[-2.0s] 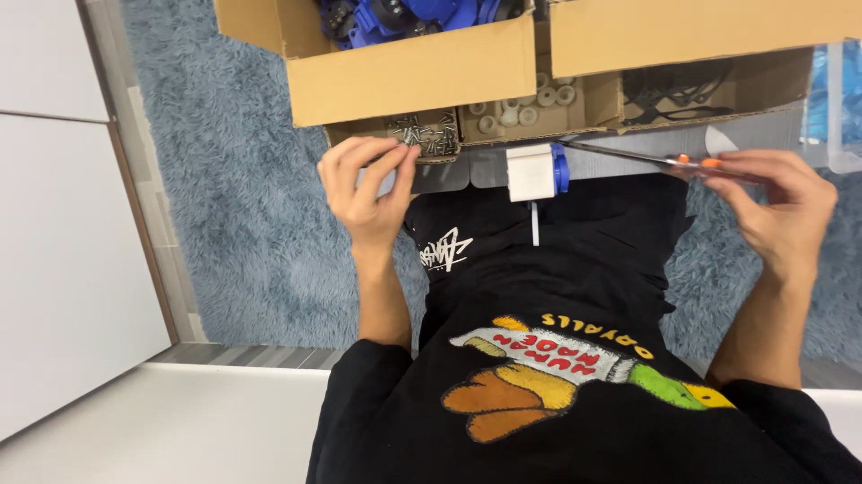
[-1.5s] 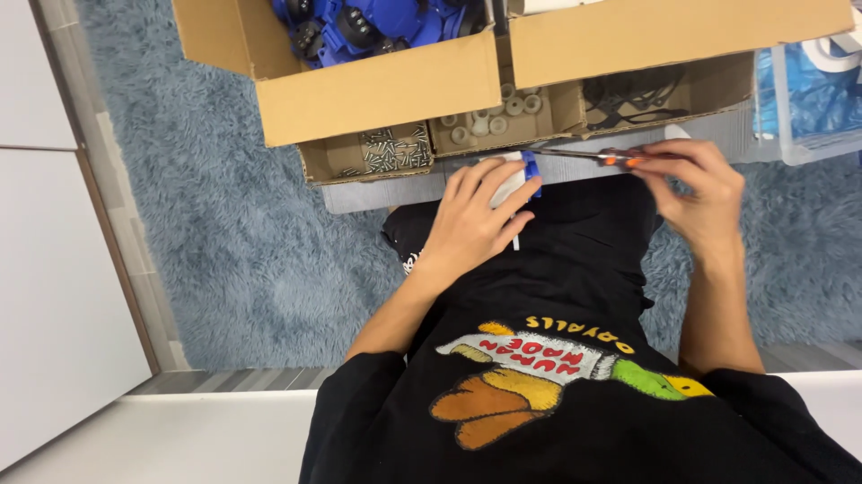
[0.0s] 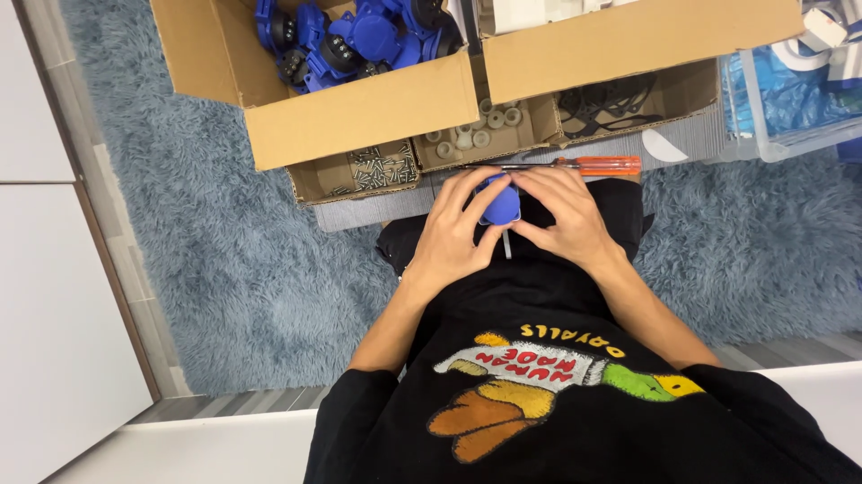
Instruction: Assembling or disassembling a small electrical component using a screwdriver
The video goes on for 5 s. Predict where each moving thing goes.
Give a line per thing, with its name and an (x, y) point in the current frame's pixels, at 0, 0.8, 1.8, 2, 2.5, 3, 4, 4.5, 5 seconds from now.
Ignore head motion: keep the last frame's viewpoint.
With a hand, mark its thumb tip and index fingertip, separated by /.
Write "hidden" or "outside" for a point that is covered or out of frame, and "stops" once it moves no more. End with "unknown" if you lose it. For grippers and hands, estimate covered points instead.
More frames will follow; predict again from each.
orange-handled screwdriver: (566, 165) (566, 165) (566, 165) (566, 165) (566, 165) (564, 161) (582, 205) (588, 200) (560, 226)
blue flip-lid socket with black back: (500, 200) (499, 210) (443, 195) (441, 204) (437, 200) (439, 198) (466, 198) (469, 202) (464, 208)
left hand: (513, 219)/(508, 175) (506, 243)/(483, 205) (450, 227)/(422, 187) (429, 229)/(424, 188) (407, 217)/(429, 173) (409, 211)/(437, 169) (439, 195)/(471, 174) (447, 195)/(481, 179) (458, 199)/(486, 189)
right hand: (509, 215)/(517, 177) (509, 224)/(515, 179) (612, 154)/(613, 152) (650, 95)/(649, 86) (546, 177)/(543, 179) (555, 165)/(540, 163) (579, 201)/(553, 202) (569, 198)/(548, 197) (543, 226)/(525, 225)

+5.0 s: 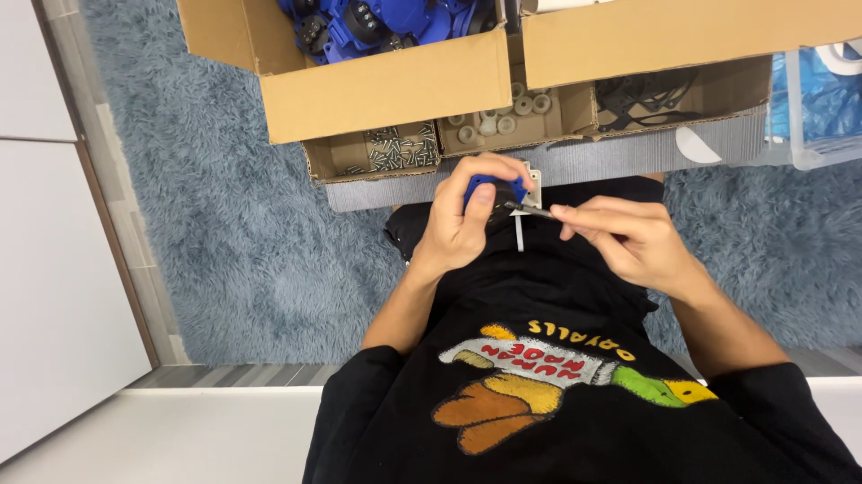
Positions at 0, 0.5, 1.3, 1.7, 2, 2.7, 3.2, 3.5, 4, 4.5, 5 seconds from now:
orange-handled screwdriver: (593, 222) (590, 222) (589, 214) (604, 210) (579, 225) (575, 209) (588, 202) (588, 200) (577, 215) (590, 208) (595, 203)
blue flip-lid socket with black back: (494, 196) (493, 193) (480, 189) (482, 188) (484, 193) (484, 171) (476, 164) (481, 163) (484, 164) (487, 167) (482, 173)
left hand: (489, 186)/(518, 177) (494, 176)/(518, 173) (475, 169)/(502, 161) (471, 164)/(501, 165) (477, 181)/(503, 172) (481, 154)/(508, 149) (466, 143)/(497, 135) (472, 142)/(502, 137) (469, 143)/(504, 138) (480, 148)/(508, 140) (467, 149)/(499, 141)
right hand: (572, 220)/(553, 218) (573, 216)/(553, 210) (570, 211)/(547, 204) (581, 200)/(545, 199) (555, 218)/(529, 212) (554, 203)/(530, 191) (564, 196)/(544, 189) (566, 193)/(543, 189) (550, 207)/(523, 197) (569, 199)/(545, 193) (569, 193)/(553, 190)

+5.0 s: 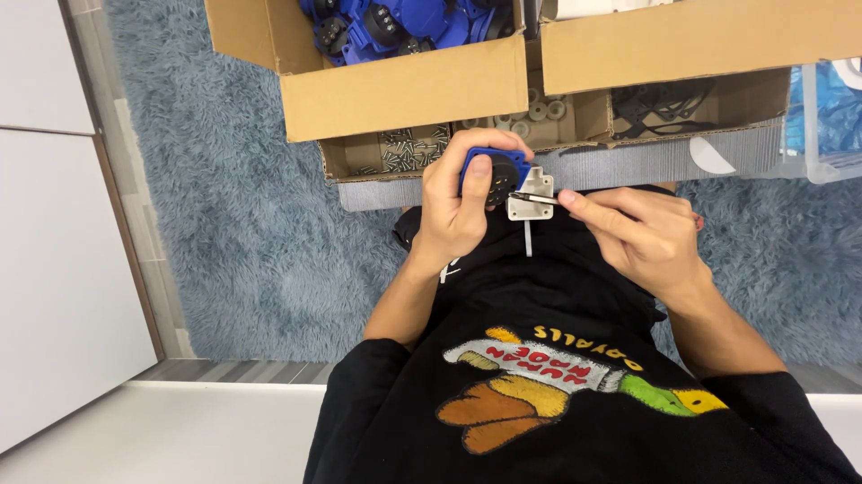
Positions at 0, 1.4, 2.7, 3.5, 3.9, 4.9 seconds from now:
orange-handled screwdriver: (606, 210) (609, 199) (619, 190) (616, 191) (622, 186) (613, 192)
blue flip-lid socket with black back: (496, 176) (496, 180) (499, 178) (499, 179) (465, 158) (488, 166)
left hand: (482, 153)/(513, 146) (484, 163)/(518, 150) (492, 161)/(519, 150) (496, 173)/(517, 150) (449, 164)/(473, 132) (515, 198)/(489, 145)
right hand: (580, 199)/(564, 196) (579, 196)/(569, 185) (587, 184)/(574, 183) (581, 189)/(580, 179) (593, 183)/(595, 176) (583, 188)/(586, 177)

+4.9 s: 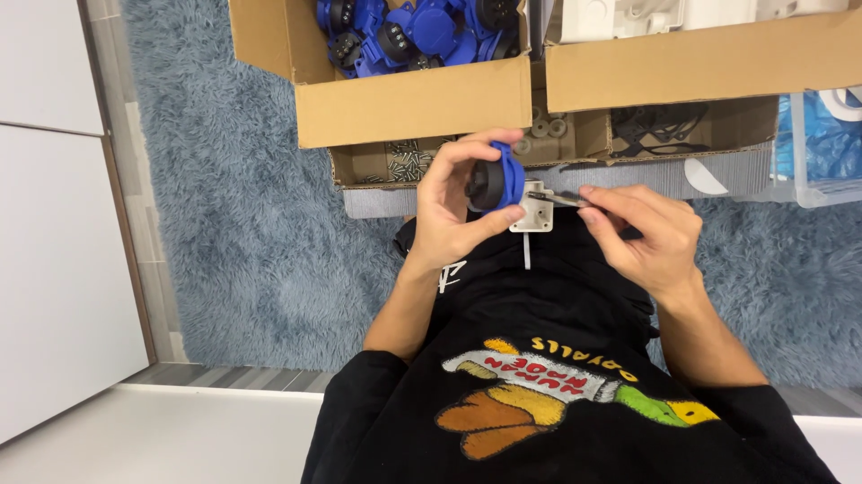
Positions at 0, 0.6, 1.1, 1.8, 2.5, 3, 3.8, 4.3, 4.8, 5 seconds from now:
orange-handled screwdriver: (613, 208) (606, 216) (606, 217) (606, 215) (605, 215) (606, 249) (587, 246) stops
blue flip-lid socket with black back: (496, 179) (513, 185) (504, 183) (503, 181) (502, 182) (518, 189) (535, 203) (533, 207) stops
left hand: (520, 209)/(498, 159) (544, 240)/(502, 149) (542, 231)/(501, 137) (545, 225)/(505, 140) (545, 224)/(503, 136) (528, 226)/(525, 138) (513, 211)/(544, 161) (508, 199)/(544, 162) stops
right hand: (584, 204)/(587, 193) (575, 210)/(573, 200) (575, 209)/(574, 199) (576, 207)/(575, 199) (576, 207)/(573, 199) (556, 226)/(574, 193) (529, 225)/(543, 194) (526, 227)/(540, 196) (527, 228)/(543, 197) (524, 234)/(542, 200)

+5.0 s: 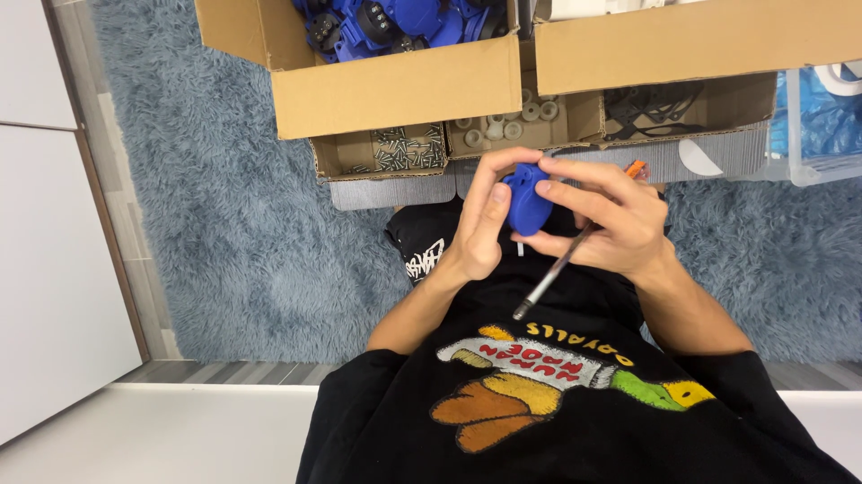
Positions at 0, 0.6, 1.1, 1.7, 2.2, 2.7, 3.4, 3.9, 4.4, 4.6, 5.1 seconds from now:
orange-handled screwdriver: (583, 237) (640, 185) (604, 236) (618, 224) (618, 227) (614, 228) (729, 235) (837, 228) (745, 257) (716, 264) (696, 258)
blue flip-lid socket with black back: (525, 199) (528, 207) (525, 205) (522, 189) (531, 195) (500, 194) (357, 5) hidden hidden hidden hidden
white square socket housing: (529, 198) (529, 198) (529, 198) (529, 198) (529, 198) (529, 198) (529, 198) (529, 198) (528, 190) (510, 196) (531, 199)
left hand: (498, 185)/(532, 150) (497, 184)/(542, 181) (490, 190)/(531, 176) (541, 222)/(532, 146) (533, 219)/(539, 149) (526, 220)/(508, 176) (406, 7)/outside unknown
right hand: (515, 223)/(534, 189) (608, 172)/(570, 165) (541, 247)/(550, 176) (570, 200)/(564, 157) (555, 198)/(563, 176) (570, 201)/(575, 160) (663, 195)/(670, 174) (796, 224)/(773, 224) (718, 249)/(717, 260) (690, 251)/(699, 266) (760, 175)/(765, 173)

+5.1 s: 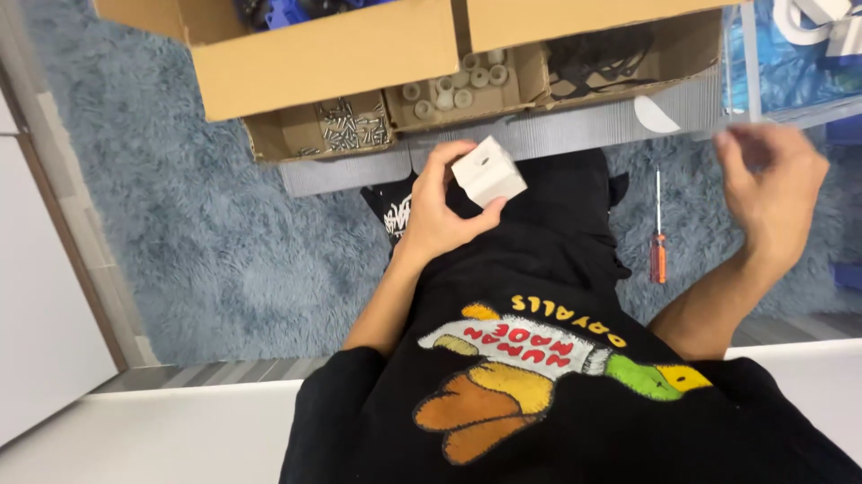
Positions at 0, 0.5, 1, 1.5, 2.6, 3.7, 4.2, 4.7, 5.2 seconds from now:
white square socket housing: (488, 172) (508, 167) (507, 151) stops
white half-oval scrap: (655, 116) (655, 116) (732, 120) hidden hidden hidden hidden hidden hidden
left hand: (500, 201)/(473, 147) (516, 191)/(498, 139) (513, 177)/(493, 126) (515, 175)/(495, 125) stops
right hand: (717, 138)/(722, 136) (661, 111)/(696, 101) (751, 118)/(751, 122) (536, 151)/(528, 150) (525, 154)/(513, 157) stops

